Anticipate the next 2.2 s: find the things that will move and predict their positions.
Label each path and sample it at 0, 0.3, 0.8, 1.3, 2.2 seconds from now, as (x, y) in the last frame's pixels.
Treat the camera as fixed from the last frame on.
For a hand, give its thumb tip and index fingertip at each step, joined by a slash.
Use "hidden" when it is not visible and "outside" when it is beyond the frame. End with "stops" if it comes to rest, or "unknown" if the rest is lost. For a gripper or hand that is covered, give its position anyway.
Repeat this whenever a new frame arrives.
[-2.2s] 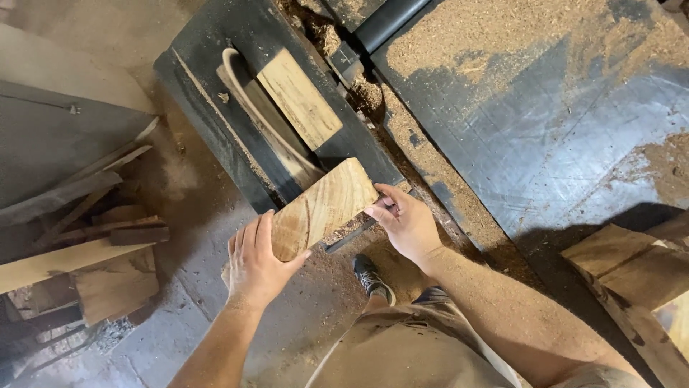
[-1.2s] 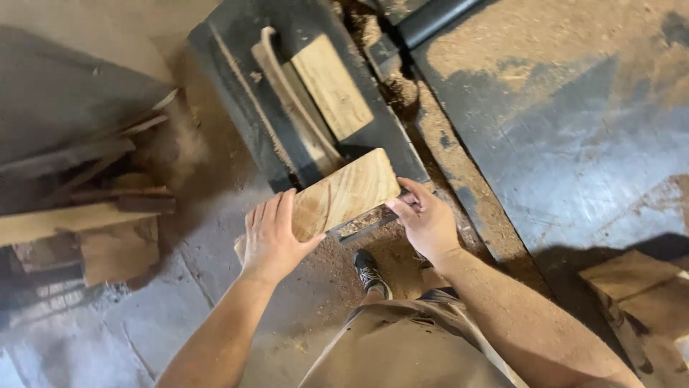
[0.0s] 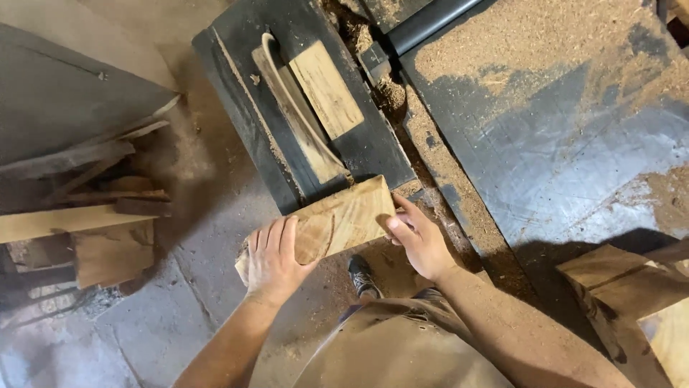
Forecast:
thick wooden block with curved grain: (321, 227) (312, 232) (304, 249) outside outside
left hand: (318, 250)/(295, 218) (317, 257)/(292, 225) (286, 285)/(283, 239) (375, 379)/(421, 373) outside
right hand: (388, 218)/(398, 199) (369, 220)/(387, 196) (365, 236)/(372, 250) outside outside

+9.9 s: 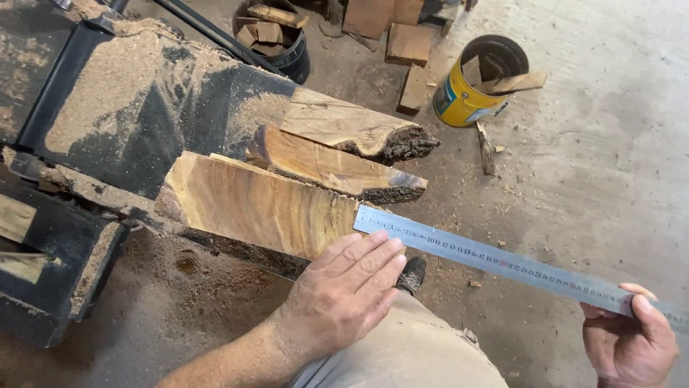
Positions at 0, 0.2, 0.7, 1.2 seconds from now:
long steel ruler: (519, 268) (519, 268) (529, 266) (526, 254)
left hand: (399, 290)/(406, 257) (395, 287)/(405, 260) (391, 293)/(400, 263) (384, 300)/(389, 271)
right hand: (639, 301)/(625, 291) (643, 302)/(629, 292) (647, 297)/(629, 288) (662, 295)/(658, 286)

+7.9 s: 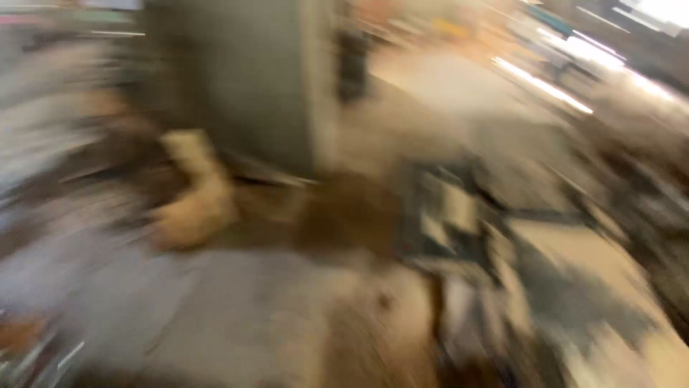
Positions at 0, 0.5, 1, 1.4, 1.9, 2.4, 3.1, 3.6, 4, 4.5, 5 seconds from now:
thick wooden block with curved grain: hidden outside outside outside (424, 267) (426, 221) (435, 204) (429, 207) (439, 203) (437, 205) (434, 201)

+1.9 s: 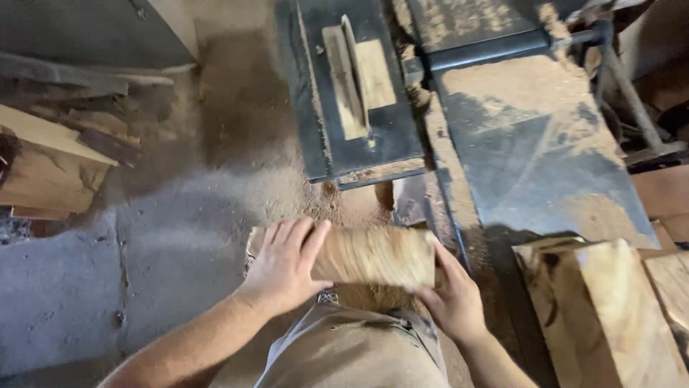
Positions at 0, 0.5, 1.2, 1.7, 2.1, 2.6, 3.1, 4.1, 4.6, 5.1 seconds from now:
thick wooden block with curved grain: (342, 254) (339, 162) (346, 128) (339, 133) (353, 125) (351, 126) (345, 123) (333, 138) (330, 135) (330, 130)
left hand: (334, 292)/(327, 221) (329, 191)/(323, 135) (342, 153)/(332, 108) (337, 140)/(328, 102) (353, 151)/(326, 114) (347, 159)/(326, 113) (350, 139)/(333, 100) (332, 146)/(331, 113) (334, 160)/(328, 112) (337, 153)/(328, 106)
right hand: (409, 288)/(434, 241) (396, 176)/(408, 154) (402, 146)/(419, 116) (396, 147)/(405, 136) (405, 140)/(407, 135) (403, 138)/(409, 132) (402, 137)/(405, 128) (398, 142)/(386, 100) (386, 148)/(387, 97) (387, 144)/(385, 93)

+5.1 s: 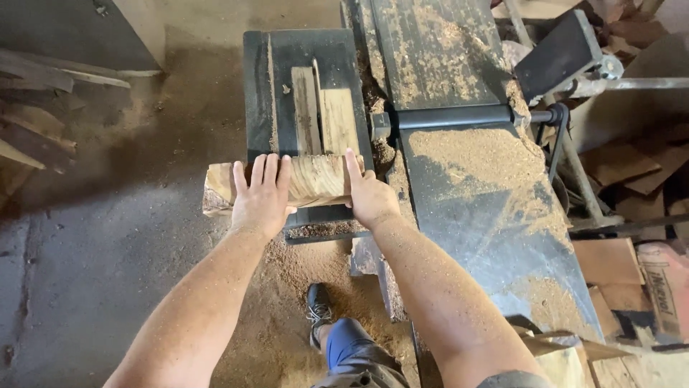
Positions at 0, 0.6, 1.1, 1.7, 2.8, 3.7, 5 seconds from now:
thick wooden block with curved grain: (286, 183) (282, 177) (281, 174) (278, 170) (279, 165) (281, 160) (272, 146)
left hand: (291, 208)/(286, 157) (287, 201)/(284, 152) (288, 203)/(285, 151) (281, 174)/(281, 145) (284, 186)/(282, 137) (285, 184)/(282, 132) (276, 148)/(277, 121)
right hand: (347, 207)/(350, 153) (344, 200)/(348, 145) (339, 197)/(346, 143) (341, 194)/(345, 136) (342, 182)/(346, 129) (341, 177)/(346, 124) (333, 170)/(339, 112)

